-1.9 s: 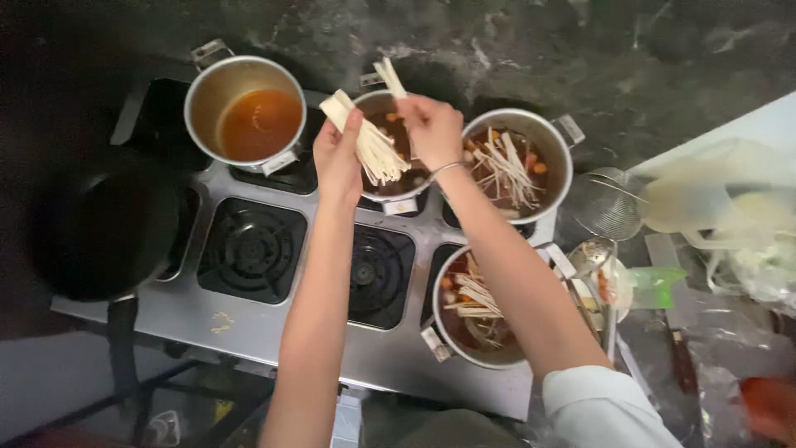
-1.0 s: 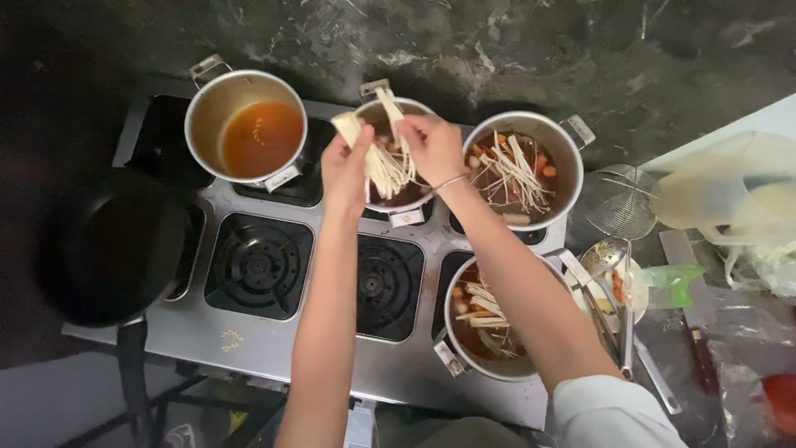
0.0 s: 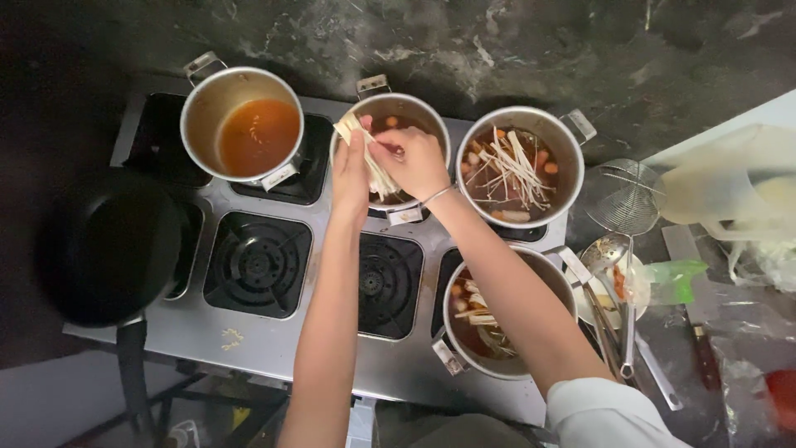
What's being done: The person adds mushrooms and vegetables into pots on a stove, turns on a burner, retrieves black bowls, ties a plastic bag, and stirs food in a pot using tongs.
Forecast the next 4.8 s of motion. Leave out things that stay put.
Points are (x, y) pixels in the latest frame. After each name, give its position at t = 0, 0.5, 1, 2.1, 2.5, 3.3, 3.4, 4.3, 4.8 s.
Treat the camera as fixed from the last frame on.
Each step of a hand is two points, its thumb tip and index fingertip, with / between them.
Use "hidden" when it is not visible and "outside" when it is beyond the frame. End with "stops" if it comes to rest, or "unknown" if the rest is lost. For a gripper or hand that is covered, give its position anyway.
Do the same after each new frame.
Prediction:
bunch of white enoki mushrooms: (372, 159) (365, 150) (369, 154) (371, 154) (372, 153) (363, 129) (339, 129) (207, 170) (207, 152)
small clump of enoki mushrooms: hidden hidden hidden hidden hidden hidden (401, 117) (398, 137) (399, 137)
left hand: (354, 133)/(366, 118) (354, 134)/(360, 124) (354, 137)/(360, 128) (361, 134)/(368, 128) (365, 136)/(369, 130) (359, 115)/(368, 114) (339, 106)/(351, 116) (167, 177)/(141, 150) (168, 146)/(137, 119)
right hand: (376, 150)/(379, 143) (377, 152)/(374, 130) (381, 138)/(385, 134) (386, 141)/(390, 135) (376, 155)/(379, 145) (383, 127)/(385, 118) (401, 114)/(399, 107) (406, 150)/(402, 135) (403, 158)/(401, 136)

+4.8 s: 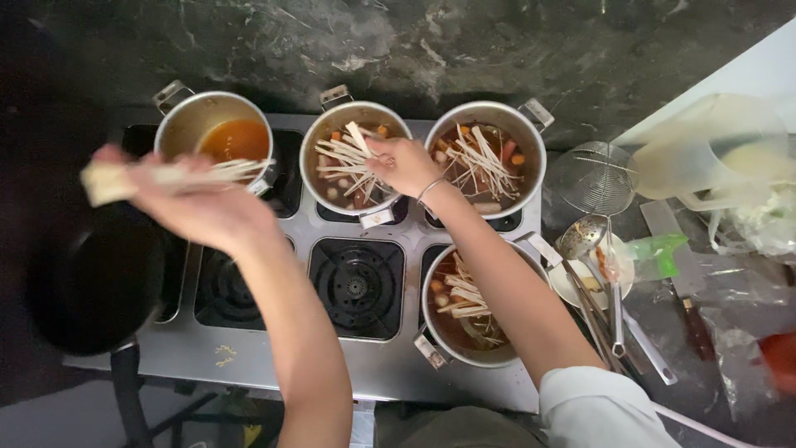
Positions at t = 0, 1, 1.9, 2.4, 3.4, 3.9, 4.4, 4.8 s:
bunch of white enoki mushrooms: (168, 177) (445, 151) (457, 159) (423, 144) (447, 145) (480, 160) stops
small clump of enoki mushrooms: (362, 143) (359, 159) stops
left hand: (126, 175)/(97, 153) (451, 131)/(456, 136) (464, 141)/(471, 128) (429, 134)/(434, 128) (448, 142)/(443, 130) (524, 253)/(544, 187) outside/(525, 447) outside
right hand: (368, 163)/(365, 142) (481, 147)/(485, 128) (471, 158)/(473, 150) (494, 158)/(501, 145) (497, 167)/(506, 155) (652, 306)/(650, 288) outside/(516, 445) (586, 373)/(595, 359)

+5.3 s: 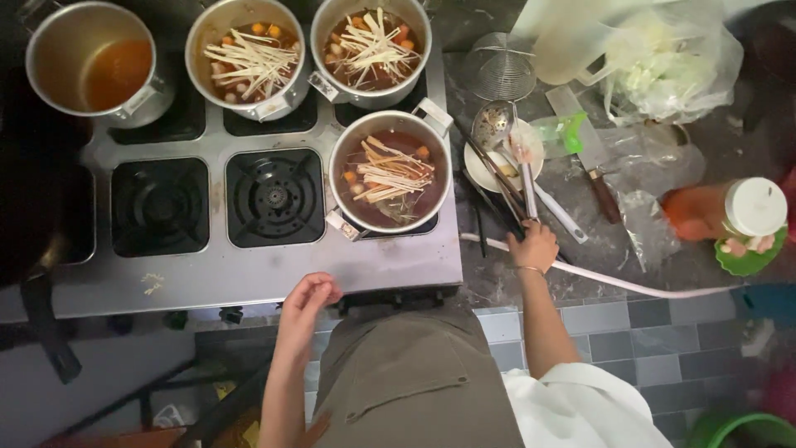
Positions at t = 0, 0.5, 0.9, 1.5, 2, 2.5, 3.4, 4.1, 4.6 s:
clear plastic bag of green cabbage: (667, 67) (667, 67) (667, 67) (707, 63) (756, 44) (680, 67) (652, 82) (646, 85) (671, 69)
left hand: (325, 287)/(332, 282) (448, 264)/(453, 261) (561, 264)/(559, 259) (607, 228)/(603, 223) (701, 177)/(733, 150) (664, 57)/(714, 26) (662, 91)/(729, 4) (665, 18)/outside (674, 37)/(719, 12)
right hand: (509, 237)/(525, 224) (614, 183)/(620, 178) (638, 72)/(678, 39) (756, 26)/(745, 22) (762, 80)/(786, 47) (709, 72)/(711, 57) (624, 101)/(614, 71) (607, 99)/(604, 74) (664, 92)/(659, 72)

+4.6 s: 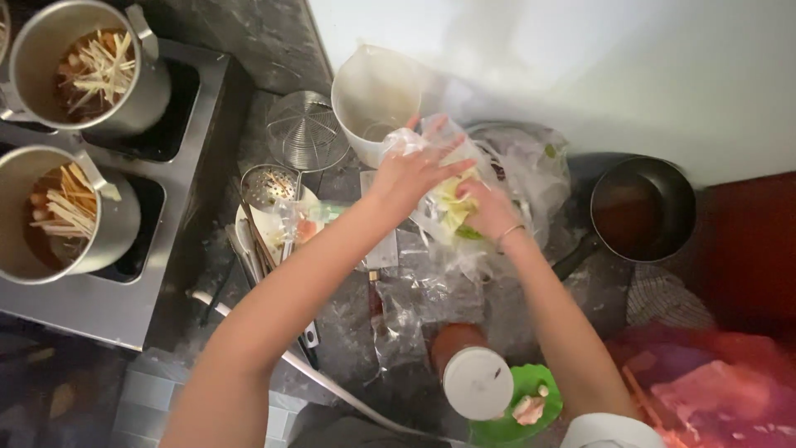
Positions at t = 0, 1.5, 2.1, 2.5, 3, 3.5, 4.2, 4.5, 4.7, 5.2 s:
clear plastic bag of green cabbage: (454, 199) (481, 217) stops
handful of green cabbage leaves: (453, 202) (85, 196) (106, 107) (104, 78) stops
handful of green cabbage leaves: hidden hidden hidden hidden hidden (475, 225) (364, 306) outside outside outside
left hand: (427, 170)/(472, 161) outside outside outside (169, 321)/(178, 308) (231, 329)/(241, 315) (156, 329)/(172, 316) (30, 318)/(53, 307) outside/(6, 303) outside
right hand: (463, 219)/(462, 195) (43, 221)/(1, 177) (38, 114)/(42, 92) (71, 53)/(69, 24) (479, 210)/(492, 200) (488, 213)/(491, 197) (412, 292)/(430, 281) (100, 136)/(116, 102) outside outside

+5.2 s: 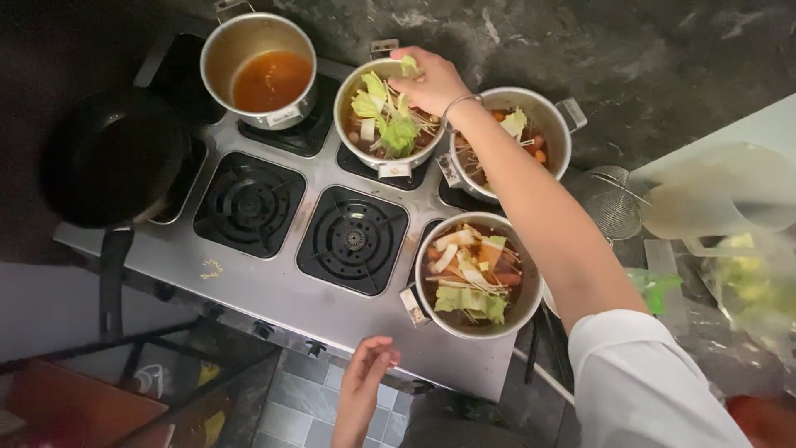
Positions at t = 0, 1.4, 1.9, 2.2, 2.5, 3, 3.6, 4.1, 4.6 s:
clear plastic bag of green cabbage: (752, 284) (767, 292) (734, 315) (766, 316) (751, 316) stops
clear plastic bag of purple cabbage: outside outside outside outside outside outside (791, 245) (792, 246) (795, 256)
handful of shredded purple cabbage: hidden hidden hidden hidden hidden (758, 250) (747, 250) (759, 252) outside
left hand: (386, 356)/(390, 343) (756, 379)/(771, 321) (743, 361)/(734, 356) outside/(789, 346) outside (732, 265)/(728, 263) (726, 257)/(741, 224) (732, 260)/(749, 227) outside
right hand: (391, 80)/(393, 56) outside outside/(792, 288) (782, 233)/(783, 230) (763, 241)/(759, 244) (749, 263)/(764, 233) (740, 267)/(750, 244) (756, 264)/(756, 244) outside

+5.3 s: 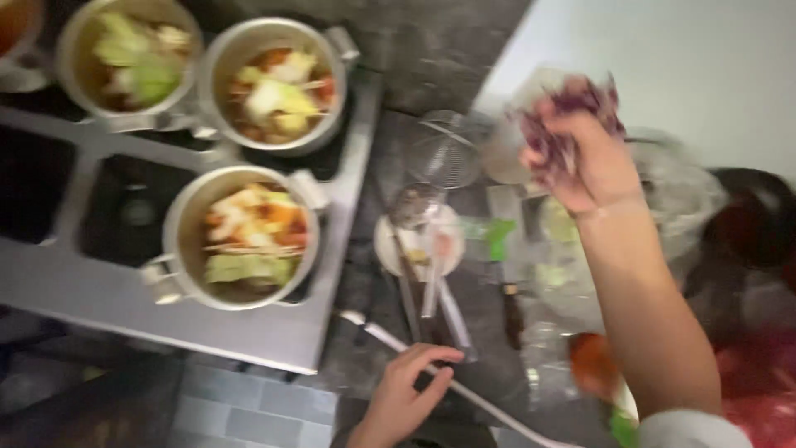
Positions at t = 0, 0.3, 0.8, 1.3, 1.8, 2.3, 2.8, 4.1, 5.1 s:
handful of shredded purple cabbage: (570, 124) (282, 26) outside outside (227, 63) (227, 94) hidden hidden hidden
left hand: (448, 373)/(453, 357) (291, 390)/(298, 373) (224, 376)/(229, 356) (212, 366)/(216, 346) (186, 354)/(193, 335) (180, 358)/(187, 340) (300, 374)/(284, 378) (246, 350)/(278, 356) (206, 348)/(196, 358)
right hand: (554, 128)/(574, 99) (276, 17)/outside outside outside (260, 82)/(250, 43) (369, 171)/(370, 137) (437, 383)/(440, 367) (372, 413)/(375, 401) (348, 409)/(355, 398)

